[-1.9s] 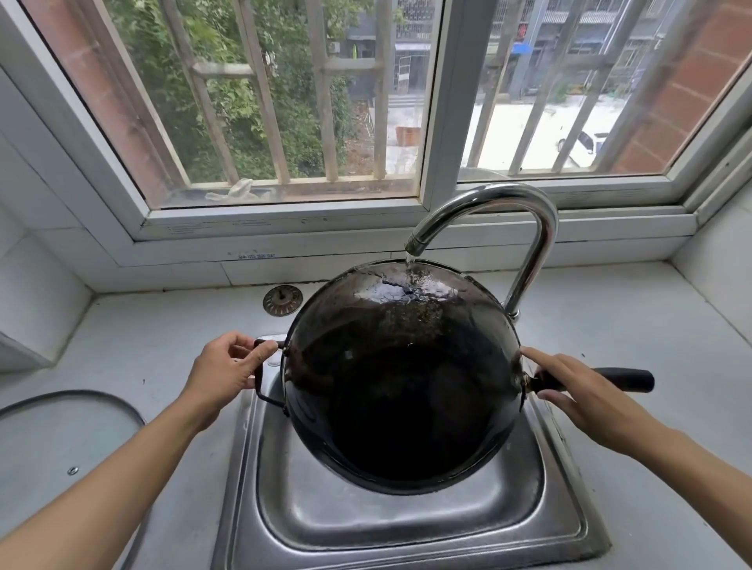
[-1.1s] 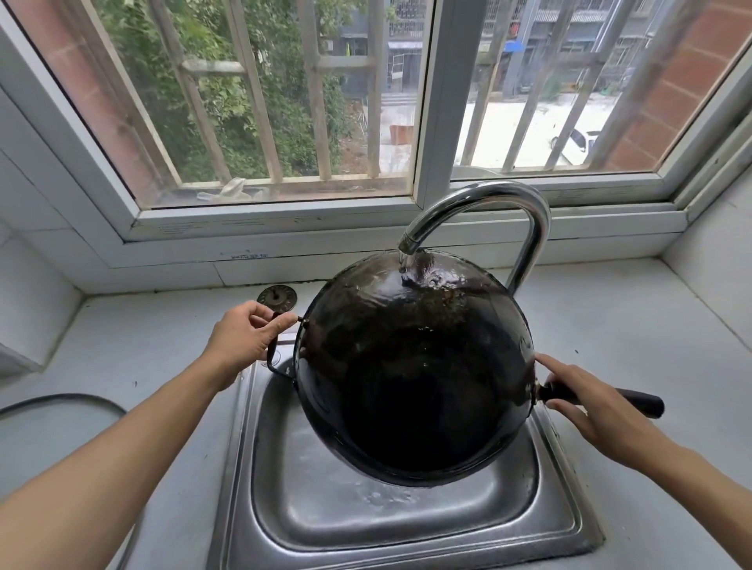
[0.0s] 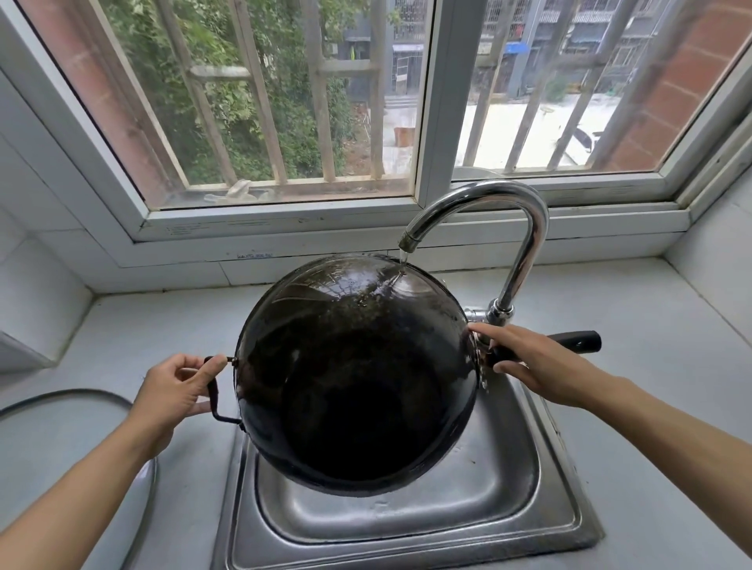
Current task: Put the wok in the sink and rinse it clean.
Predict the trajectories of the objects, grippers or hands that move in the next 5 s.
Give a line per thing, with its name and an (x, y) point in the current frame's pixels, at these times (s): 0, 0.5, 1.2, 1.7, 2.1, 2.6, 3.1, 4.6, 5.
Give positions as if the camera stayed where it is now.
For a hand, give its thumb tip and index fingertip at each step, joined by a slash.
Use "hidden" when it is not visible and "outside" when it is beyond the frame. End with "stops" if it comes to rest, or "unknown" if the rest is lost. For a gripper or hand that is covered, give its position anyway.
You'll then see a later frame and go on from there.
black wok: (356, 374) (362, 380) (377, 428) (371, 427) (375, 415) (383, 430) (386, 437) (391, 416) (391, 416)
chrome faucet lever: hidden hidden (450, 301) (450, 301) (450, 301) (450, 301) (450, 301) (447, 291) (455, 284)
left hand: (222, 358)/(214, 371) (224, 368)/(223, 372) (202, 410)/(200, 389) (205, 406)/(190, 407) (223, 411)/(199, 406) (242, 430)/(215, 428) (246, 441)/(219, 439) (222, 502)/(249, 393) (250, 428)/(267, 351)
right hand: (493, 364)/(470, 321) (506, 383)/(492, 367) (527, 391)/(518, 380) (531, 396)/(528, 376) (527, 398)/(524, 374) (524, 419)/(519, 394) (526, 430)/(517, 402) (434, 325)/(437, 288) (436, 314)/(447, 280)

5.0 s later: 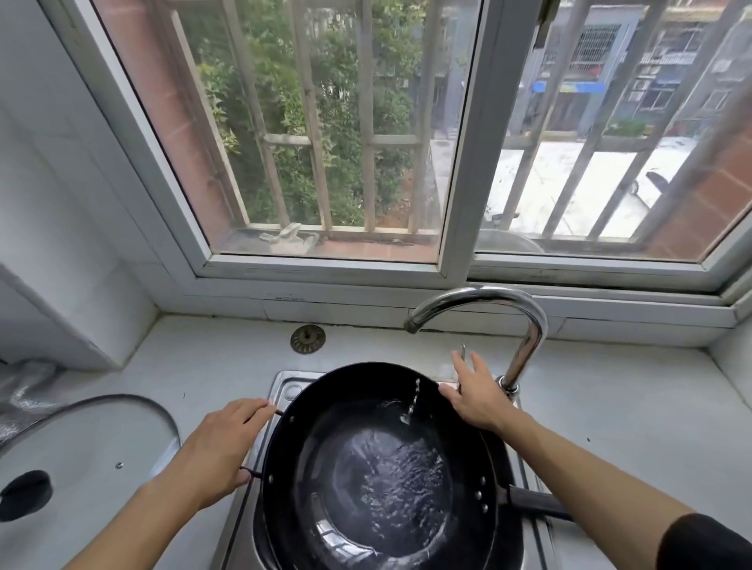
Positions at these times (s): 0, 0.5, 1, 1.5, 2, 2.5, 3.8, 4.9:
black wok: (380, 477) (377, 484) (378, 474) (379, 459) (371, 497) (367, 521) (359, 522) (357, 554)
left hand: (255, 465)/(281, 397) (258, 462)/(288, 398) (220, 513)/(263, 451) (248, 427)/(234, 452) (215, 433)/(220, 456) (188, 456)/(207, 465) (178, 472)/(183, 474) (166, 494)/(180, 487)
right hand: (440, 382)/(457, 349) (493, 459)/(488, 415) (517, 543)/(512, 492) outside/(522, 497) (539, 555)/(534, 504) (569, 556)/(563, 530) (554, 525)/(549, 508) (555, 543)/(548, 522)

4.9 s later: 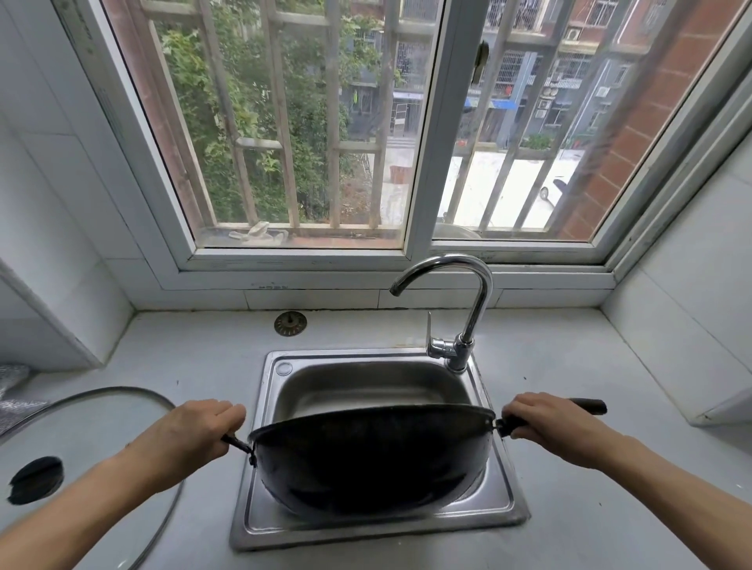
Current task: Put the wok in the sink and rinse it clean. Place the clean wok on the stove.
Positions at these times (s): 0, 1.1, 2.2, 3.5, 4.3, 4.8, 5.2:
black wok: (372, 461) (347, 454) (489, 497) hidden hidden hidden hidden
left hand: (203, 444)/(221, 432) (146, 488)/(205, 402) (245, 518)/(299, 385) outside unknown
right hand: (509, 431)/(504, 420) (509, 405)/(510, 388) (750, 475)/outside unknown

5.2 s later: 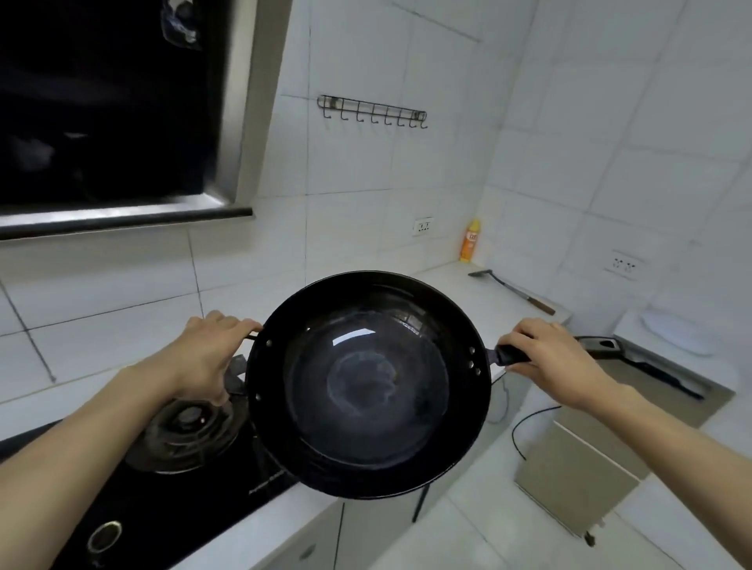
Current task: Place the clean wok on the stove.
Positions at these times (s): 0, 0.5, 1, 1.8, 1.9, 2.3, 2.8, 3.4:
black wok: (369, 384) (439, 351) (432, 342) (361, 341) (358, 341) (351, 344) (341, 349) (334, 352)
left hand: (233, 402)/(265, 330) (328, 363)/(349, 307) (343, 370)/(346, 317) (289, 378)/(279, 333) (288, 379)/(276, 333) (281, 377)/(273, 338) (277, 382)/(266, 345) (268, 383)/(260, 346)
right hand: (510, 370)/(503, 349) (541, 338)/(535, 325) (504, 316)/(499, 308) (418, 309)/(414, 304) (412, 307)/(408, 303) (400, 312)/(394, 308) (387, 320)/(382, 316) (383, 326)/(378, 321)

